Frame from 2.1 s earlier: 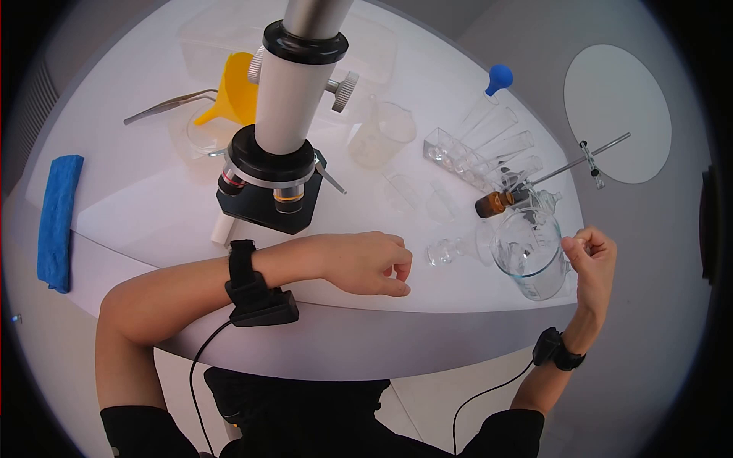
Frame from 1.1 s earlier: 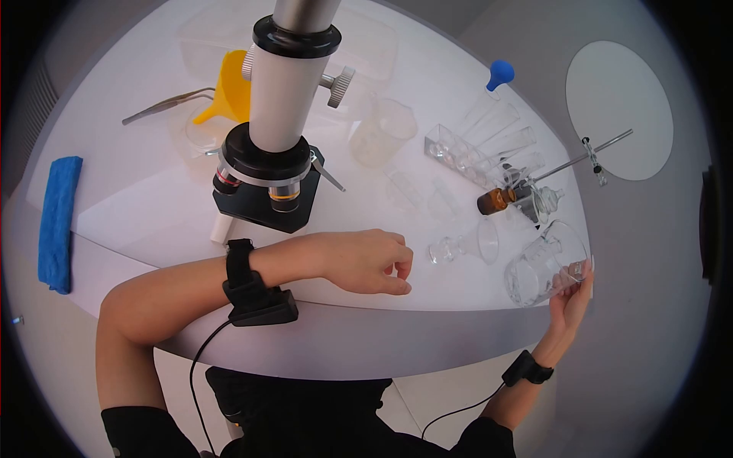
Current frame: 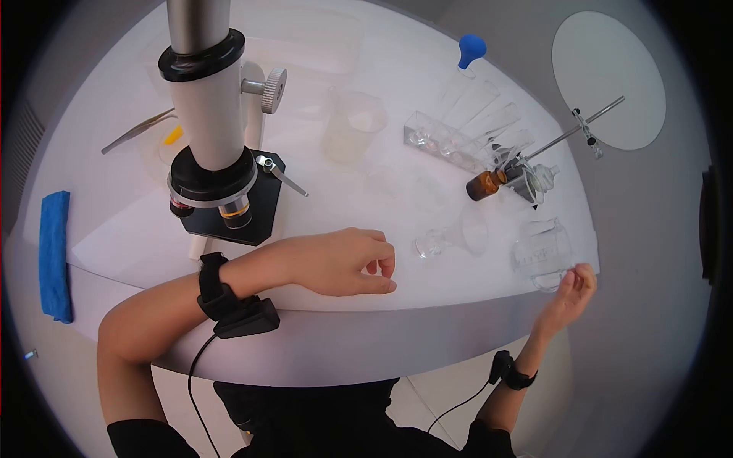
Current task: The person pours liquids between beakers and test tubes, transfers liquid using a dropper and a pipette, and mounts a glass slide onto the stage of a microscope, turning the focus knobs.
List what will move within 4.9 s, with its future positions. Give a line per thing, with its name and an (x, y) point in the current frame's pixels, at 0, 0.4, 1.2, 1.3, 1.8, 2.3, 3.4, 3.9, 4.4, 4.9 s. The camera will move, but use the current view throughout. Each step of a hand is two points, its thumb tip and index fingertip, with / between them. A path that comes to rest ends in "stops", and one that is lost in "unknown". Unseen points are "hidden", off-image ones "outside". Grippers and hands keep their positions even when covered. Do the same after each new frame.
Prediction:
clear plastic funnel: (466, 232) (466, 232) (488, 218) (487, 217) (511, 144) (391, 91) (360, 108) stops
small glass beaker: (427, 245) (427, 245) (427, 245) (427, 245) (427, 245) (427, 245) (471, 208) (464, 187) stops
left hand: (393, 289)/(379, 279) (390, 290)/(377, 280) (389, 292)/(375, 279) (389, 292)/(375, 279) (389, 291)/(376, 279) (389, 291)/(376, 278) (390, 289)/(377, 279) (395, 290)/(381, 280) (397, 294)/(393, 285) (395, 282)/(394, 279)
right hand: (574, 278)/(579, 272) (463, 263)/(478, 191) (497, 246)/(511, 192) (496, 246)/(510, 192) (523, 169)/(541, 111) (394, 112)/(409, 69) (480, 213)/(483, 197) (508, 156)/(515, 154) (524, 153)/(534, 167) (521, 153)/(532, 164)

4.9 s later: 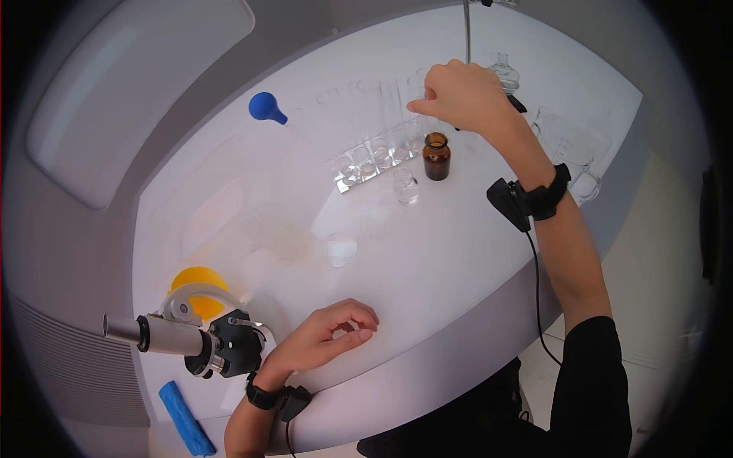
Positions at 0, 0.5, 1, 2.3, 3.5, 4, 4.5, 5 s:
clear plastic pipette: (413, 119) (416, 113) (335, 134) (253, 200) (433, 103) (427, 120) (424, 127) (423, 130)
left hand: (368, 334)/(372, 329) (368, 330)/(371, 327) (365, 327)/(370, 324) (362, 333)/(370, 326) (376, 322)/(378, 323) stops
right hand: (416, 107)/(440, 101) (422, 100)/(447, 100) (354, 125)/(375, 122) (244, 164)/(250, 155) (450, 76)/(441, 74) (435, 94)/(431, 97) (430, 106)/(426, 108) (427, 112)/(424, 115)

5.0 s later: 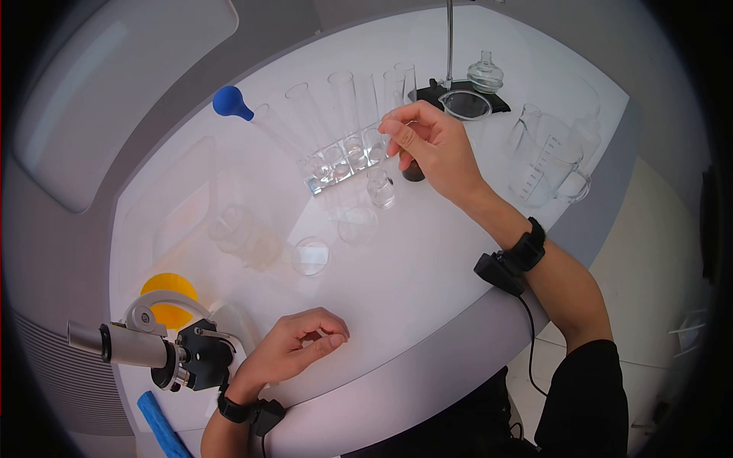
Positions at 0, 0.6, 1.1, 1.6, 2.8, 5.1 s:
clear plastic pipette: (385, 145) (383, 147) (380, 154) (388, 139) (330, 219) (332, 224)
right hand: (389, 127)/(387, 129) (388, 129)/(385, 126) (382, 139)/(379, 139) (396, 112)/(392, 108) (338, 196)/(333, 192) (340, 209)/(338, 206)

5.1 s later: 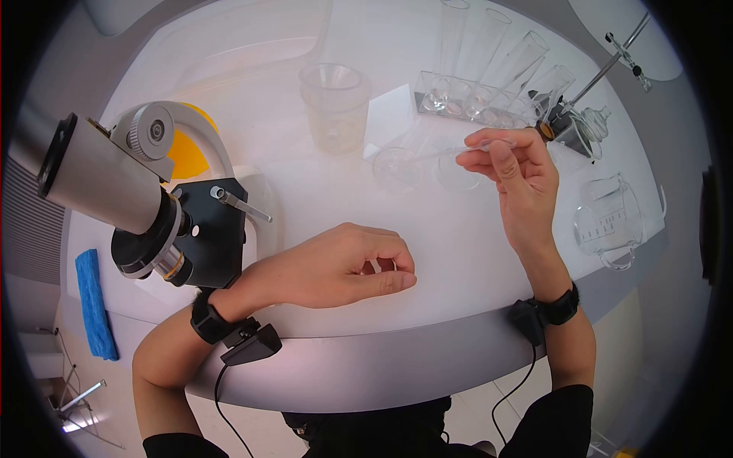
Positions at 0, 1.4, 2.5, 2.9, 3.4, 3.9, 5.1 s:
clear plastic pipette: (450, 152) (373, 59) (390, 79) (366, 80) (366, 80) hidden hidden
glass microscope slide: (396, 169) (396, 169) (396, 169) (396, 169) (399, 175) (424, 176) (435, 212)
left hand: (411, 284)/(399, 281) (409, 289)/(404, 281) (413, 290)/(407, 280) (415, 289)/(409, 280) (414, 292)/(407, 285) (416, 294)/(412, 286) (98, 158)/(127, 118)
right hand: (503, 144)/(489, 140) (399, 20)/(397, 16) (417, 46)/(416, 42) (424, 143)/(436, 111) (413, 190)/(415, 159) (435, 192)/(431, 152) (496, 236)/(469, 185)

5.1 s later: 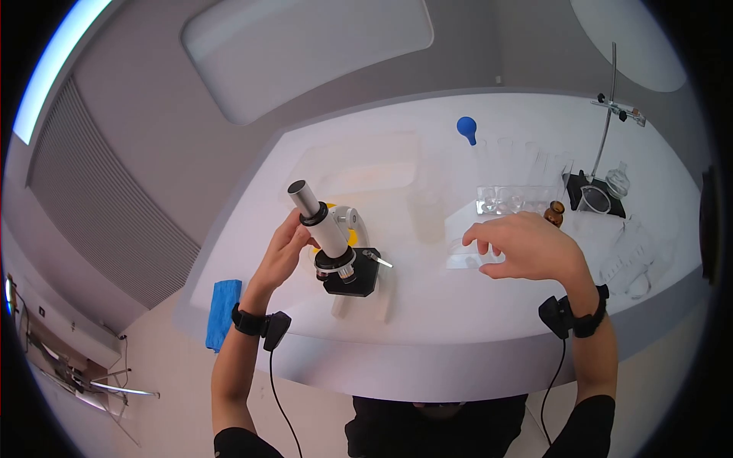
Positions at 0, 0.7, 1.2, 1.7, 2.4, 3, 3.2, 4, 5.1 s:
glass microscope slide: (463, 260) (467, 259) (461, 265) (457, 265) (472, 285) (457, 293) (455, 296) (431, 296) hidden
white and black microscope: (341, 253) (343, 256) (343, 255) (350, 255) (419, 271) (427, 268) (434, 269) (441, 286) (441, 286)
left hand: (310, 223)/(320, 209) (308, 218)/(321, 212) (315, 210)/(329, 220) (317, 212)/(333, 220) (392, 225)/(397, 242) (398, 230)/(408, 230) (409, 231)/(420, 229) (385, 291)/(412, 235) (399, 314)/(392, 297)
right hand: (489, 267)/(476, 245) (487, 266)/(474, 244) (483, 272)/(468, 250) (479, 272)/(466, 251) (495, 291)/(476, 266) (483, 301)/(469, 278) (482, 301)/(475, 281) (472, 304)/(465, 279) (472, 300)/(470, 269)

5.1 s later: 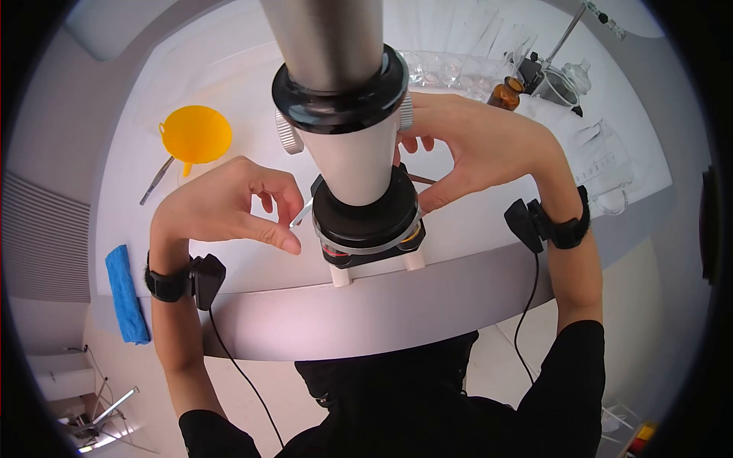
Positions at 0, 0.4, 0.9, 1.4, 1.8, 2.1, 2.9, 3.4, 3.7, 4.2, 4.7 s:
left hand: (301, 249)/(287, 221) (322, 227)/(292, 217) (328, 231)/(277, 226) (328, 233)/(275, 228) (328, 230)/(272, 227) (323, 214)/(299, 222) (325, 212)/(305, 221) (322, 207)/(292, 225) (304, 227)/(290, 230) (312, 251)/(306, 243) (322, 223)/(298, 235)
right hand: (417, 211)/(406, 160) (414, 209)/(400, 157) (411, 209)/(399, 154) (409, 212)/(400, 155) (409, 213)/(399, 154) (420, 179)/(445, 150) (426, 208)/(443, 181) (402, 196)/(382, 148) (413, 193)/(379, 153) (419, 185)/(422, 164) (409, 186)/(372, 154)

